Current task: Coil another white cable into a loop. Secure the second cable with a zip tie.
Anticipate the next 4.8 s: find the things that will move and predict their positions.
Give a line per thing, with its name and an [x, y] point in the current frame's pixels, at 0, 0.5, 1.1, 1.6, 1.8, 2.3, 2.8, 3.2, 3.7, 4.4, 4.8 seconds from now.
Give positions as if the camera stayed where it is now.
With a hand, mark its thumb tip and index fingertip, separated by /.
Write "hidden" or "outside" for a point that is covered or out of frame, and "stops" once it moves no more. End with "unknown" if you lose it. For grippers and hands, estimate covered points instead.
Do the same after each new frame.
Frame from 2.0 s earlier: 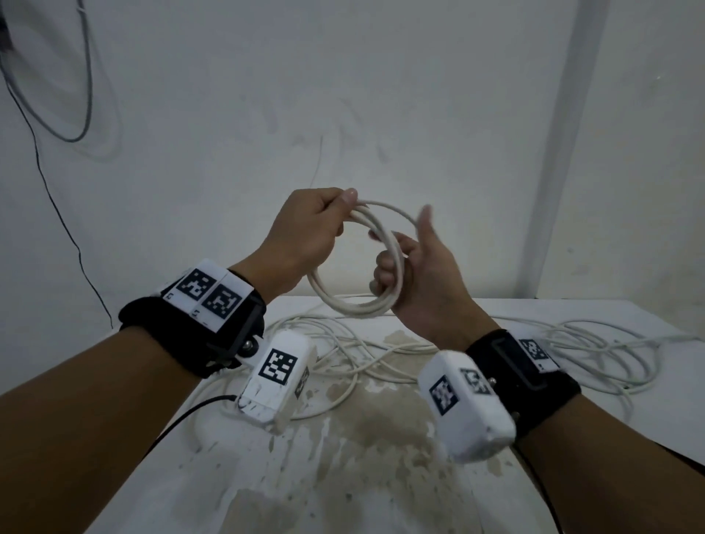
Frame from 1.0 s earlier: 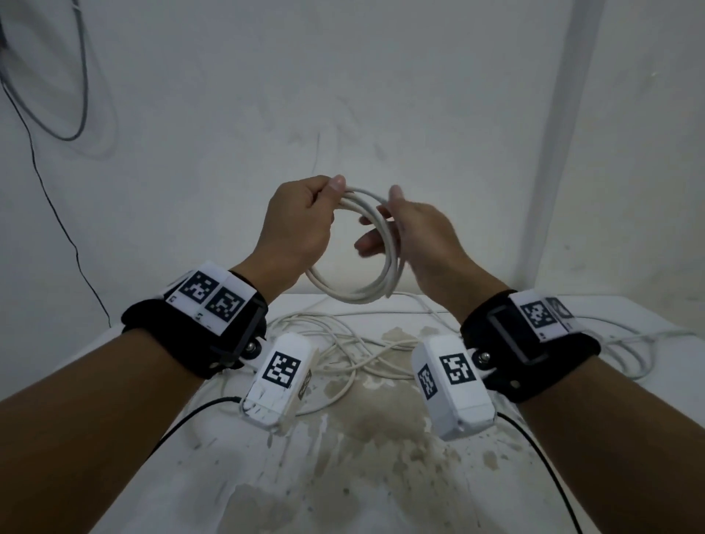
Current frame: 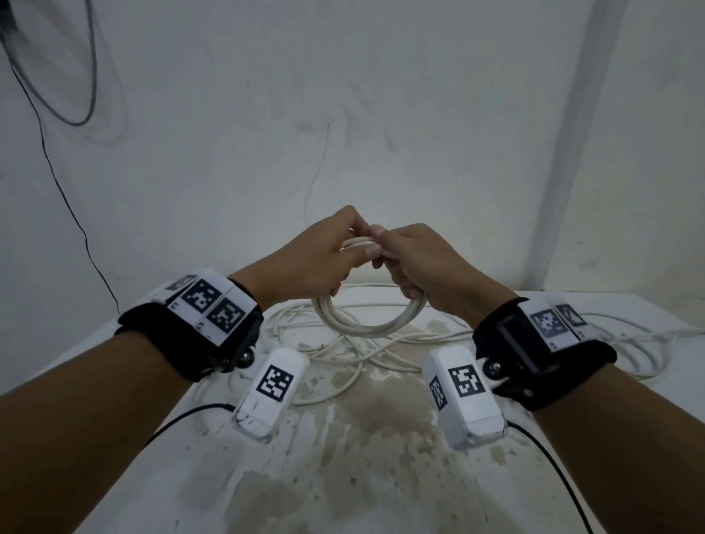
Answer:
white cable: [369, 288] [368, 284] [381, 307] [395, 318] [396, 320] [375, 329] [450, 344] [537, 378] [521, 375] [519, 378] [486, 368]
black zip tie: hidden hidden hidden hidden hidden hidden hidden hidden hidden [670, 437] [579, 382]
left hand: [379, 243]/[370, 243] [365, 226]/[362, 241] [381, 249]/[374, 259] [398, 254]/[392, 268] [394, 257]/[388, 273] [373, 271]/[372, 284] [448, 281]/[445, 296] [540, 305]/[534, 322] [524, 300]/[520, 317] [520, 305]/[515, 323] [489, 301]/[483, 318]
right hand: [373, 225]/[377, 264] [397, 221]/[397, 257] [402, 254]/[401, 288] [424, 261]/[413, 287] [426, 268]/[427, 286] [400, 276]/[407, 290] [487, 290]/[474, 306] outside outside [672, 411]/[682, 416] [566, 349]/[560, 343]

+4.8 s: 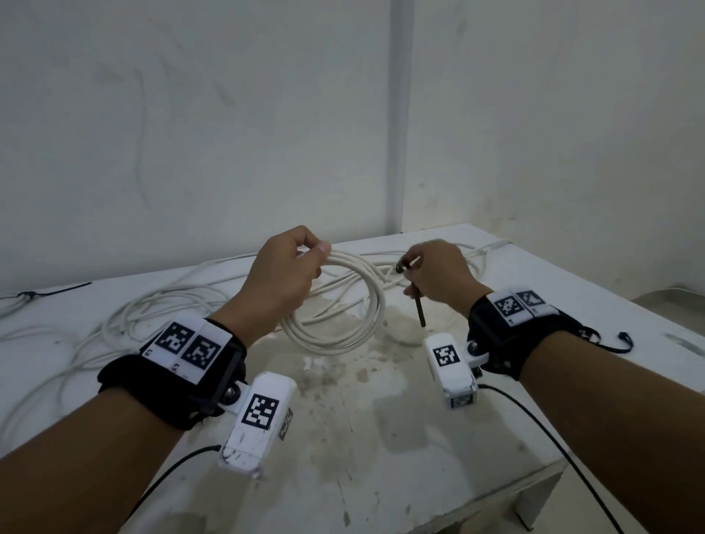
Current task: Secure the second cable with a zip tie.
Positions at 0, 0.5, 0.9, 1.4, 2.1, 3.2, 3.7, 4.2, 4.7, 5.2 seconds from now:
white cable: [333, 303] [214, 290] [223, 285] [229, 271] [213, 274] [198, 282] [215, 280] [236, 273] [244, 268] [240, 265]
black zip tie: [418, 297] [217, 262] [218, 268] [212, 215] [207, 231] [218, 244] [228, 232] [223, 208] [242, 205] [235, 200]
left hand: [325, 241]/[322, 258] [203, 239]/[200, 255] [211, 235]/[213, 241] [210, 222]/[222, 231] [193, 224]/[210, 231] [199, 229]/[216, 241] [222, 228]/[234, 243] [224, 224]/[236, 237] [226, 212]/[235, 214] [221, 208]/[227, 215]
right hand: [405, 273]/[401, 270] [211, 241]/[217, 245] [219, 242]/[213, 244] [217, 227]/[207, 226] [201, 193]/[193, 195] [196, 224]/[201, 222] [220, 205]/[224, 209] [218, 197]/[229, 214] [237, 188]/[244, 208] [230, 194]/[235, 208]

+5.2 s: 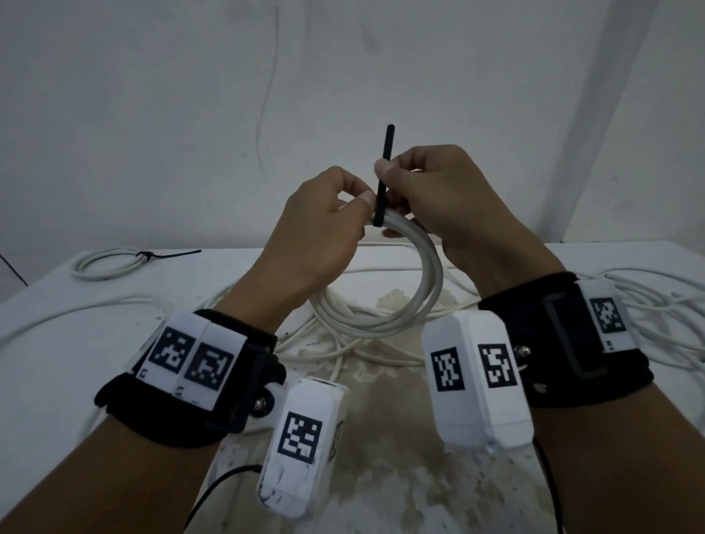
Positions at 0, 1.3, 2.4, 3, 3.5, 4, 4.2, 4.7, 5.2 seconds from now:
white cable: [378, 275] [363, 283] [378, 293] [361, 314] [204, 312] outside outside outside [51, 251]
black zip tie: [384, 176] [378, 170] [384, 181] [382, 192] [295, 185] [145, 105] [125, 137] [91, 187] hidden
left hand: [366, 188]/[372, 199] [351, 198]/[369, 214] [365, 203]/[382, 220] [366, 212]/[373, 237] [268, 200]/[274, 231] [73, 152]/[99, 188] outside/[52, 198] outside/[23, 220] [14, 255]/[20, 270]
right hand: [380, 167]/[383, 189] [365, 167]/[383, 182] [370, 179]/[387, 193] [370, 188]/[382, 204] [281, 174]/[294, 196] [123, 148]/[154, 129] [93, 152]/[114, 161] [69, 215]/[73, 227] [141, 242]/[130, 243]

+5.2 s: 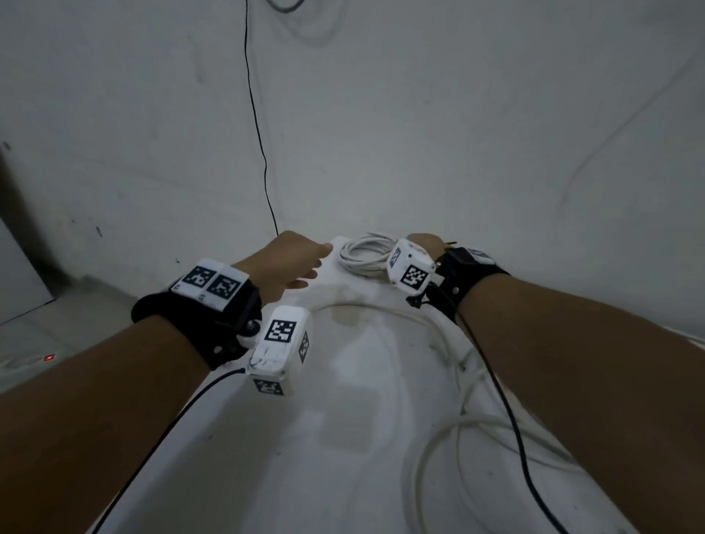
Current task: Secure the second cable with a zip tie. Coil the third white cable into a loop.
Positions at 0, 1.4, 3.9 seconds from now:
white cable: hidden [674, 434] outside
left hand: [332, 243]/[325, 255] [573, 352]/[547, 357] [666, 349]/outside
right hand: [401, 247]/[400, 248] outside outside

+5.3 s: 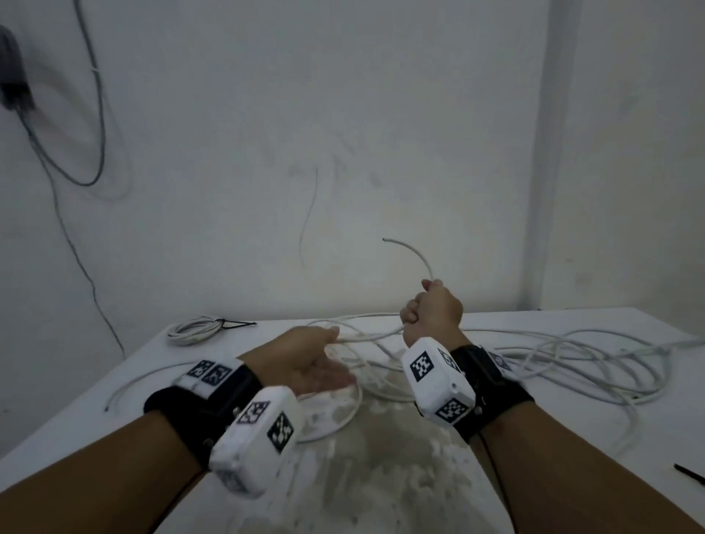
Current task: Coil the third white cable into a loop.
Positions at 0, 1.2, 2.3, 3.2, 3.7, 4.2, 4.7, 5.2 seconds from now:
white cable: [402, 314] [358, 296] [352, 288] [345, 293] [352, 294] [376, 259] [443, 215] [435, 215]
left hand: [339, 331]/[344, 355] [341, 268]/[354, 270] [336, 251]/[345, 261] [350, 253]/[351, 267] [353, 256]/[354, 267] [347, 292]/[351, 320] [405, 253]/[410, 240] [395, 238]/[400, 237]
right hand: [428, 289]/[417, 286] [377, 262]/[369, 269] [372, 255]/[365, 265] [357, 260]/[366, 261] [361, 263]/[358, 283] [400, 230]/[396, 244] [487, 188]/[470, 205] [481, 188]/[464, 203]

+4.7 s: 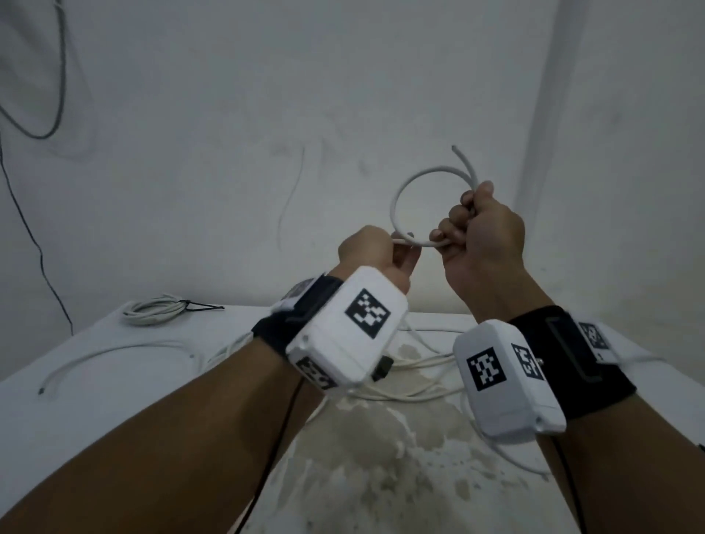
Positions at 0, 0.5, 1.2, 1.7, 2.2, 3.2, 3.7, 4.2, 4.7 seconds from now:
white cable: [434, 209] [426, 209] [310, 259] [306, 255] [305, 247] [310, 268] [350, 264] [309, 276] [308, 260]
left hand: [391, 246]/[397, 232] [381, 229]/[387, 229] [292, 209]/[310, 226] [326, 199]/[317, 230] [321, 198]/[317, 217] [320, 217]/[318, 231] [333, 334]/[333, 368] [252, 265]/[266, 268] [256, 240]/[282, 256]
right hand: [482, 186]/[463, 202] [476, 185]/[457, 199] [344, 236]/[339, 255] [341, 223]/[335, 243] [344, 213]/[335, 230] [339, 227]/[341, 257] [391, 238]/[370, 257] [357, 252]/[341, 273] [352, 239]/[342, 264]

